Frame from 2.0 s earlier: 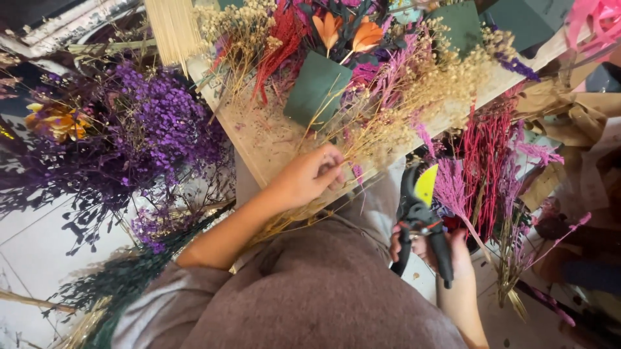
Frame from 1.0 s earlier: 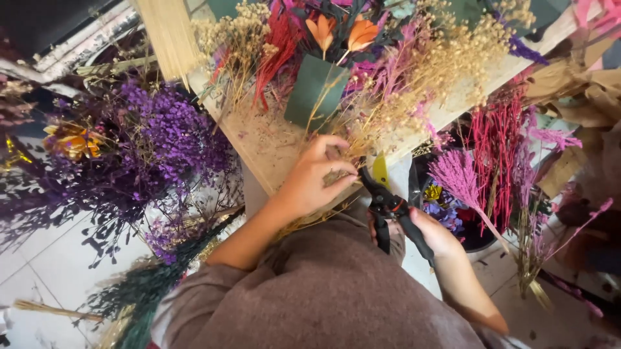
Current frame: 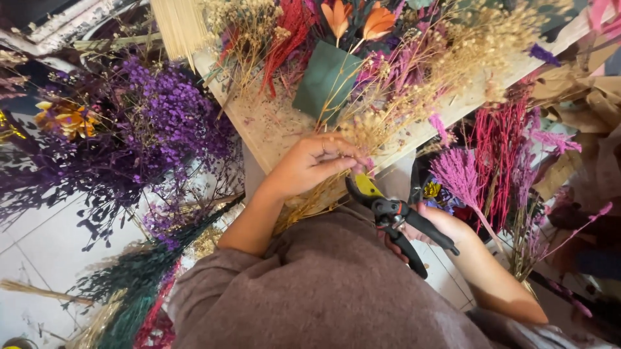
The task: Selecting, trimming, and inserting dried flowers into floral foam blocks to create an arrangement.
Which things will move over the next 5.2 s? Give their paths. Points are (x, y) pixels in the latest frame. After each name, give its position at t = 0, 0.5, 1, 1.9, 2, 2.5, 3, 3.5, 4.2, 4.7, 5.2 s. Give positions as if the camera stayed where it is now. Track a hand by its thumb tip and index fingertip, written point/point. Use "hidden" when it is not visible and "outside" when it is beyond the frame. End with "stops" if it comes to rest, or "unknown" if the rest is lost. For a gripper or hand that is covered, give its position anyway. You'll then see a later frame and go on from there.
black pruning shears with yellow blade: (390, 212) (376, 218) (371, 222) (381, 225) (379, 221) (377, 215) (380, 210) (405, 211) (409, 213) (383, 208) (380, 193)
large branch of beige dried flowers: (406, 111) (412, 120) (398, 113) (390, 129) (389, 131) (389, 133) (391, 125) (391, 125) (400, 119) (398, 106) (385, 97)
left hand: (353, 162)/(361, 161) (342, 160)/(356, 157) (302, 212)/(348, 153) (348, 174)/(343, 177) (349, 173)/(343, 177) (346, 174)/(345, 176) (284, 109)/(291, 111) (339, 130)/(332, 112) (342, 168)/(340, 148) (347, 155)/(339, 141) (335, 152)/(334, 133)
right hand: (420, 199)/(385, 232) (396, 233)/(377, 220) (394, 243)/(362, 224) (392, 225)/(386, 234) (384, 213)/(381, 228) (402, 192)/(367, 234) (412, 193)/(366, 224) (445, 217)/(387, 229) (444, 212)/(396, 222) (404, 204)/(370, 212) (409, 181)/(366, 205)

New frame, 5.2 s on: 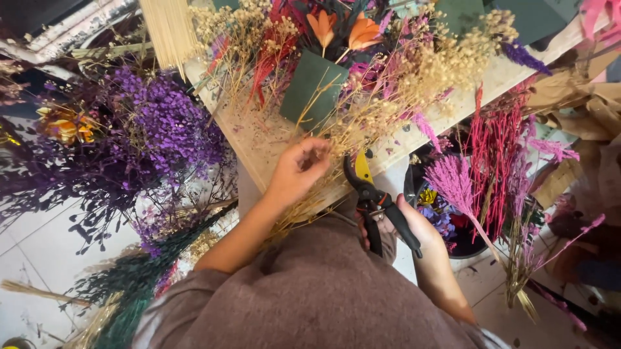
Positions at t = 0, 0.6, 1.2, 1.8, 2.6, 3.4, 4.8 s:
black pruning shears with yellow blade: (376, 203) (375, 200) (376, 194) (415, 177) (433, 93) (381, 192) (337, 128)
large branch of beige dried flowers: (380, 109) (381, 113) (380, 117) (407, 129) (387, 81) (374, 81) (359, 87)
small beige dried flower sprig: (367, 118) (355, 119) (246, 66) (347, 51) hidden hidden hidden
left hand: (330, 161)/(329, 143) (301, 155)/(310, 137) (210, 132)/(216, 126) (280, 114)/(286, 97) (349, 163)/(353, 168) (330, 150)/(333, 141) (251, 82)/(262, 84)
right hand: (404, 191)/(361, 214) (404, 186)/(363, 217) (403, 185)/(363, 215) (412, 187)/(426, 164) (420, 123)/(480, 69) (420, 208)/(360, 205) (385, 112)/(322, 139)

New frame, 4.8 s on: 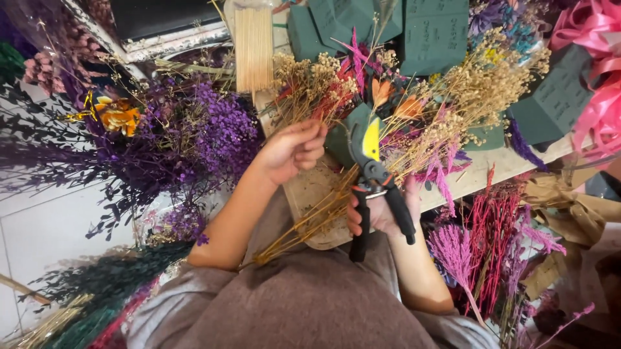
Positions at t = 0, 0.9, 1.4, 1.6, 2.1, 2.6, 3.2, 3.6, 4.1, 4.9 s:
black pruning shears with yellow blade: (375, 178) (350, 181) (410, 231) (461, 263) (466, 263) (435, 255) (389, 228) (382, 249) (366, 245) (429, 258)
large branch of beige dried flowers: (415, 143) (415, 143) (415, 143) (415, 143) (415, 143) (413, 154) (421, 157) (412, 159) stops
thin beige dried flower sprig: (357, 87) (380, 61) (322, 104) hidden hidden hidden hidden hidden hidden hidden
left hand: (316, 126)/(325, 129) (319, 149)/(319, 157) (289, 145)/(294, 151) (273, 152)/(279, 155) (217, 195)/(201, 180) (363, 195)/(364, 182) (354, 192)/(359, 189) (360, 186)/(360, 181) (359, 186)/(362, 183) (398, 198)/(392, 189)
right hand: (419, 175)/(360, 184) (386, 178)/(338, 200) (468, 243)/(388, 235) (501, 286)/(422, 259) (496, 301)/(461, 234) (461, 270)/(413, 252) (410, 233)/(372, 222) (412, 246)/(371, 264) (397, 236)/(357, 268) (466, 274)/(404, 269)

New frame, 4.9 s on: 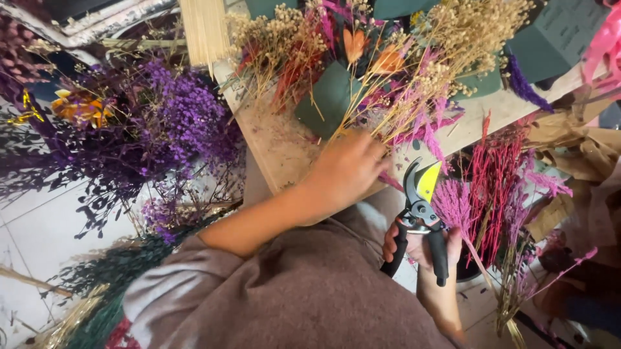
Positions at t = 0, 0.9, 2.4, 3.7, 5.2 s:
black pruning shears with yellow blade: (420, 217) (394, 218) (418, 224) (408, 157) (407, 211)
left hand: (381, 158)/(374, 149) (363, 167)/(363, 161) (379, 143)/(379, 139) (363, 163)/(368, 153) (289, 84)/(285, 75)
right hand: (460, 230)/(395, 232) (434, 222)/(373, 232) (455, 239)/(394, 232) (442, 154)/(388, 162) (446, 225)/(382, 222)

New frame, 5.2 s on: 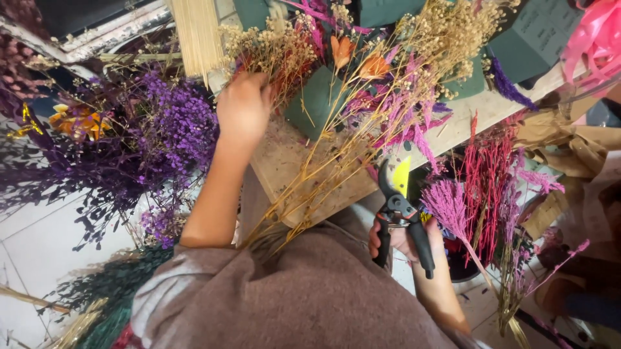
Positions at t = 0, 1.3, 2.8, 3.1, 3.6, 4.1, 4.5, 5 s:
black pruning shears with yellow blade: (399, 210) (425, 210) (568, 52) (489, 208) (406, 193) (403, 187) (401, 185) (390, 186)
large branch of beige dried flowers: (381, 118) (397, 106) (404, 107) (408, 104) (406, 118) (403, 115) (403, 115) (388, 123)
branched beige dried flower sprig: hidden hidden hidden hidden (444, 48) (439, 46) (443, 39) (383, 46)
left hand: (280, 89)/(276, 81) (439, 98)/(429, 66) (393, 130)/(400, 126) (397, 112)/(408, 97) (407, 115)/(408, 120) (398, 118)/(401, 118) (394, 114)/(399, 114) (330, 111)/(334, 123)
right hand: (437, 222)/(375, 222) (463, 228)/(396, 217) (613, 63)/(542, 45) (512, 266)/(476, 210) (432, 205)/(385, 203) (422, 202)/(390, 191) (410, 206)/(390, 195) (409, 200)/(371, 191)

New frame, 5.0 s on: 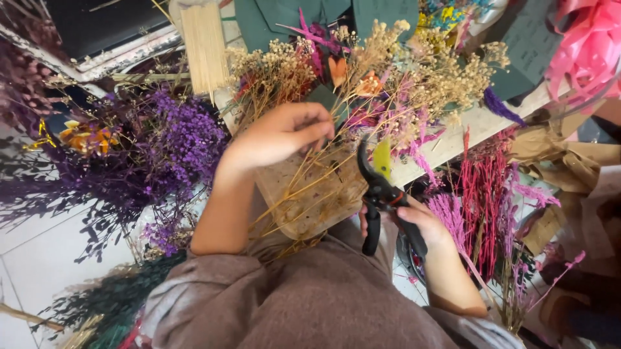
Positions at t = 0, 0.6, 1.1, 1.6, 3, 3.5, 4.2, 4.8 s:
black pruning shears with yellow blade: (385, 196) (415, 144) (504, 199) (491, 220) (398, 210) (397, 209) (397, 206) (408, 207)
branched beige dried flower sprig: (374, 68) (301, 68) (289, 66) hidden hidden hidden hidden hidden
short beige dried flower sprig: hidden hidden hidden hidden (430, 98) (494, 77) (295, 64) (288, 68)
left hand: (328, 125)/(331, 136) (259, 124)/(265, 132) (322, 119)/(315, 103) (399, 165)/(402, 154) (389, 123)/(393, 126) (449, 119)/(450, 128) (277, 83)/(278, 83) (383, 190)/(378, 176)
right hand: (403, 208)/(367, 201) (435, 144)/(395, 147) (523, 222)/(481, 197) (515, 242)/(471, 206) (387, 225)/(391, 221) (385, 224)/(390, 221) (388, 219)/(385, 213) (396, 216)/(392, 217)

